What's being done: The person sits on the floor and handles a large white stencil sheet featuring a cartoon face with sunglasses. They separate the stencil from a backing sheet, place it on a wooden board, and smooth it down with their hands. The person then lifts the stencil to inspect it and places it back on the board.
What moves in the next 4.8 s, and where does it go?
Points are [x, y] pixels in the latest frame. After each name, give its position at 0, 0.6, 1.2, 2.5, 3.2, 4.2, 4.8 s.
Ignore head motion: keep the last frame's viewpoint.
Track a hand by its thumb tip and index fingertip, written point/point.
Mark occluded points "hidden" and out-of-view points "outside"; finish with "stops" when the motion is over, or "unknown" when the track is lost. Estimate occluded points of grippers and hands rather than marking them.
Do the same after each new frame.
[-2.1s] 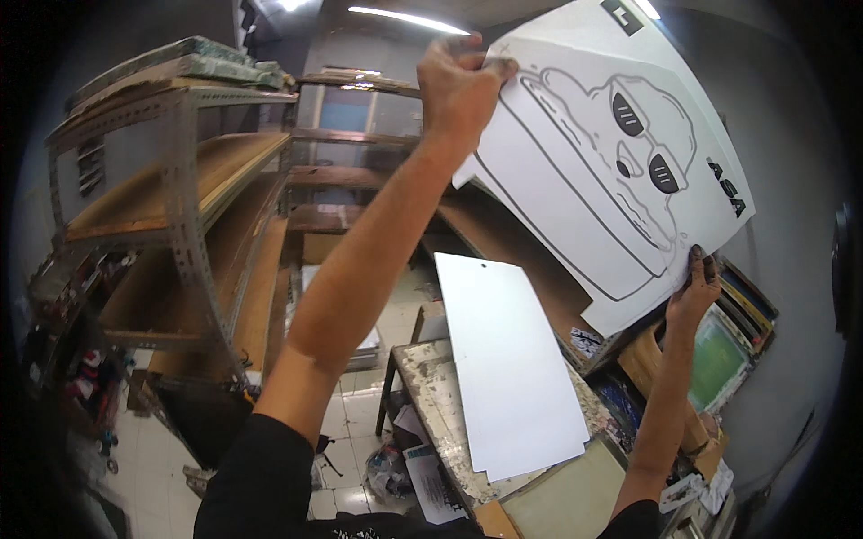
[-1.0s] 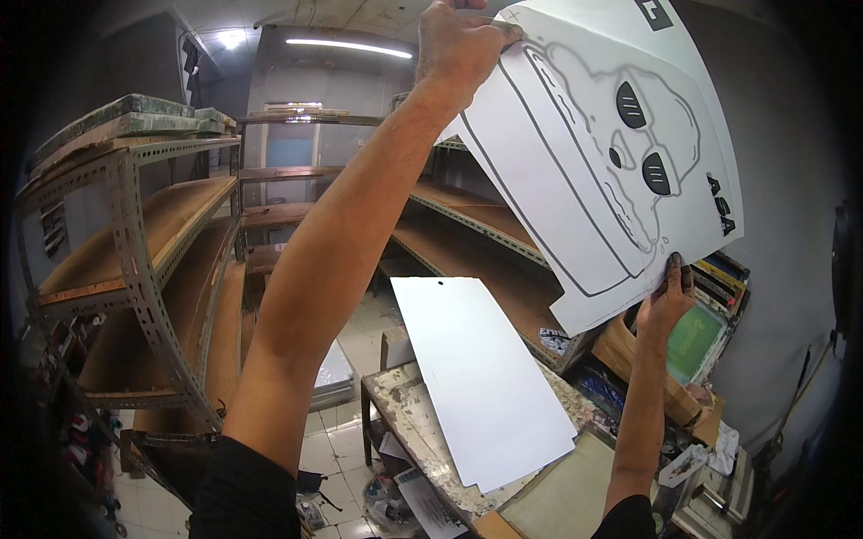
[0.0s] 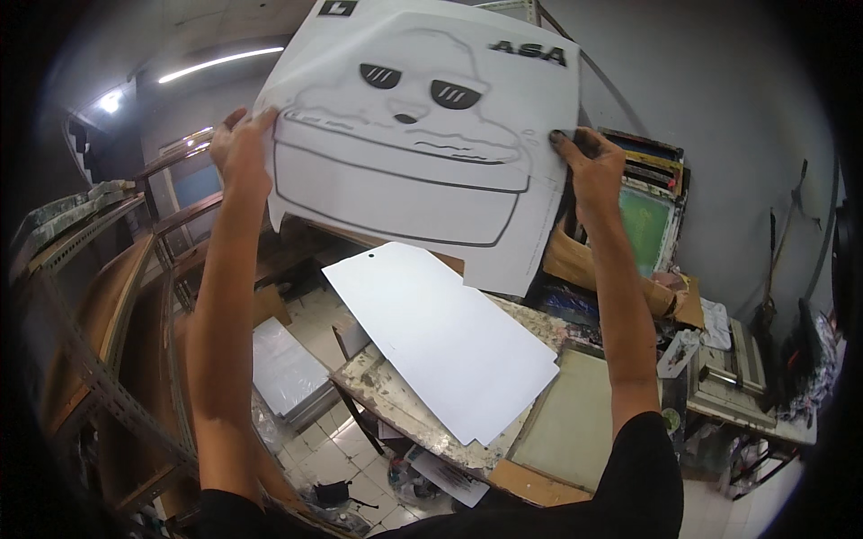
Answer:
white stencil sheet with sunglasses cartoon: [407, 135] [374, 161] [378, 202] [364, 276] [349, 278] [336, 278] [332, 280]
left hand: [273, 108]/[248, 111] [254, 184]/[233, 188] [262, 217]/[239, 217] [273, 305]/[251, 305] [256, 312]/[235, 312] [239, 316]/[222, 312] [239, 317]/[219, 315]
right hand: [554, 137]/[554, 132] [505, 129]/[504, 127] [495, 171]/[500, 162] [466, 254]/[464, 243] [460, 254]/[458, 243] [451, 252]/[449, 238] [447, 251]/[446, 237]

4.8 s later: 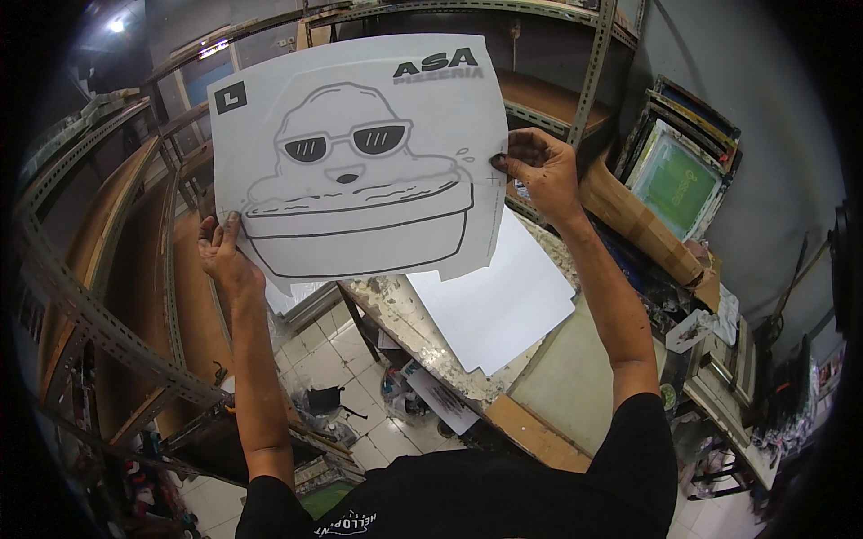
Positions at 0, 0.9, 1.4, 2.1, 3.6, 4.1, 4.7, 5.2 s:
white stencil sheet with sunglasses cartoon: [352, 174] [355, 174] [374, 177] [384, 177] [406, 146] [388, 144] [370, 148] [362, 151]
left hand: [236, 216]/[214, 215] [236, 218]/[212, 217] [250, 213]/[220, 220] [260, 214]/[234, 217] [292, 130]/[274, 125] [255, 175]/[229, 173] [243, 189]/[219, 189] [236, 196]/[211, 196]
right hand: [499, 158]/[500, 142] [502, 162]/[504, 143] [522, 168]/[525, 150] [528, 167]/[534, 148] [541, 156]/[552, 135] [547, 144]/[562, 112] [531, 137]/[545, 104] [521, 137]/[536, 104]

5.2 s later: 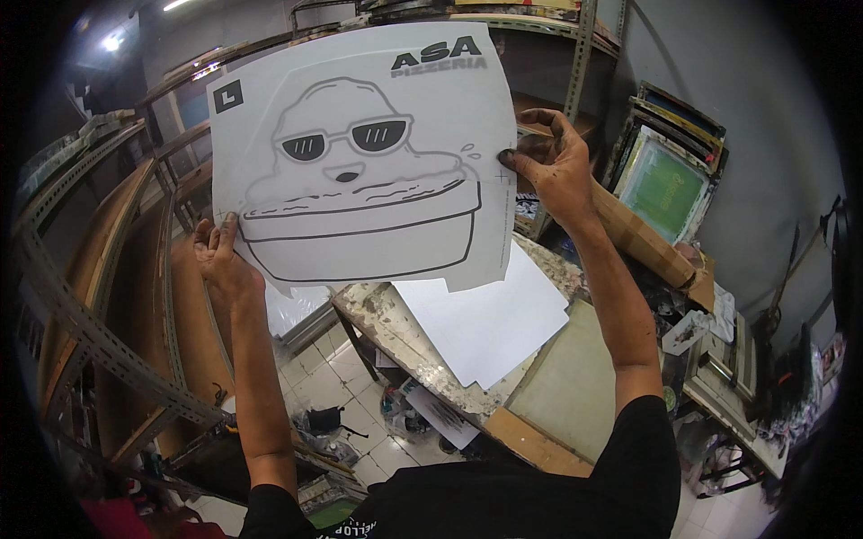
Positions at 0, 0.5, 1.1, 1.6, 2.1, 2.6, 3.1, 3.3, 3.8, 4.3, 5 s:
white stencil sheet with sunglasses cartoon: [353, 174] [350, 175] [347, 172] [345, 171] [383, 223] [380, 219] [386, 210] [387, 210] [396, 213] [409, 221] [424, 257]
left hand: [233, 218]/[208, 217] [231, 221]/[206, 220] [228, 220]/[203, 219] [224, 219]/[198, 219] [274, 230]/[246, 230] [273, 243]/[246, 243] [270, 246]/[245, 244] [271, 247]/[250, 245] [282, 247]/[263, 242] [304, 237]/[288, 233] [358, 243]/[354, 239]
right hand: [505, 156]/[518, 122] [502, 155]/[515, 122] [502, 153]/[522, 115] [506, 153]/[522, 117] [498, 200]/[508, 177] [509, 201]/[523, 176] [523, 190]/[536, 163] [526, 188]/[538, 160] [536, 191]/[549, 163] [560, 218]/[578, 185] [557, 291]/[597, 254]

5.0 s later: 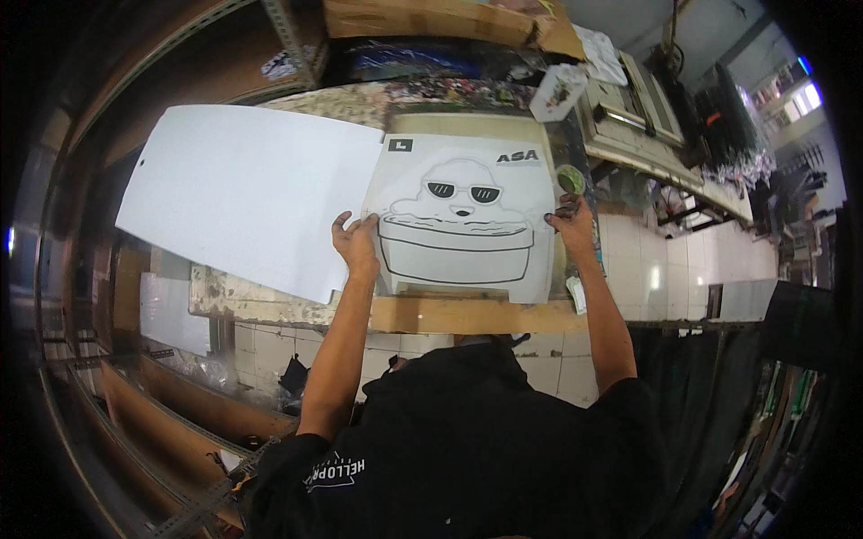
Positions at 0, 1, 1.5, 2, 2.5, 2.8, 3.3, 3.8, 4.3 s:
left hand: [376, 217]/[350, 212] [381, 221]/[353, 214] [390, 215]/[367, 209] [393, 214]/[370, 208] [389, 216]/[368, 209] [385, 218]/[363, 209] [394, 213]/[371, 205] [410, 227]/[405, 203] [419, 235]/[415, 208]
right hand: [549, 220]/[563, 202] [542, 227]/[552, 210] [549, 232]/[550, 226] [553, 229]/[551, 224] [550, 234]/[550, 228] [548, 232]/[549, 225] [552, 235]/[553, 228] stops

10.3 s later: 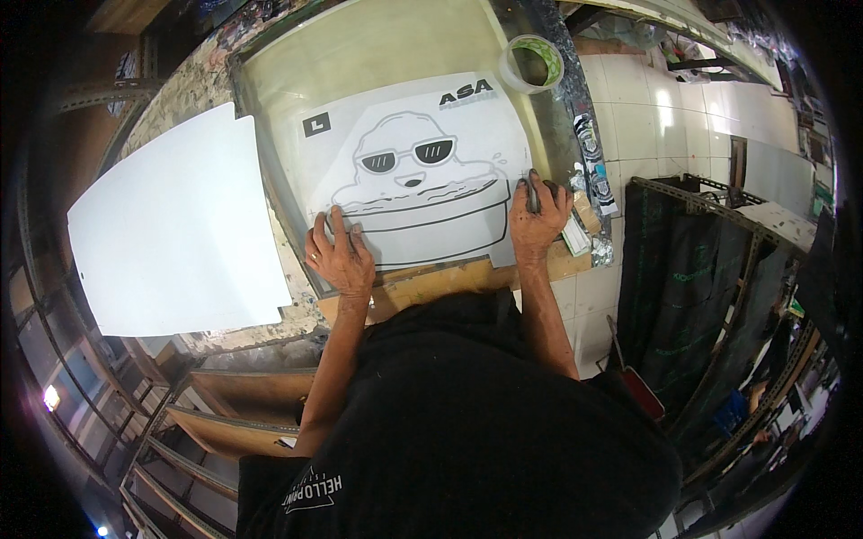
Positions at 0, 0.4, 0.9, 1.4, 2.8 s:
left hand: [354, 229]/[338, 208] [358, 228]/[338, 207] [364, 226]/[342, 206] [368, 225]/[342, 205] [336, 220]/[304, 206]
right hand: [526, 186]/[533, 175] [526, 183]/[536, 174] [533, 176]/[542, 169] [537, 175]/[547, 168] [434, 191]/[426, 166]

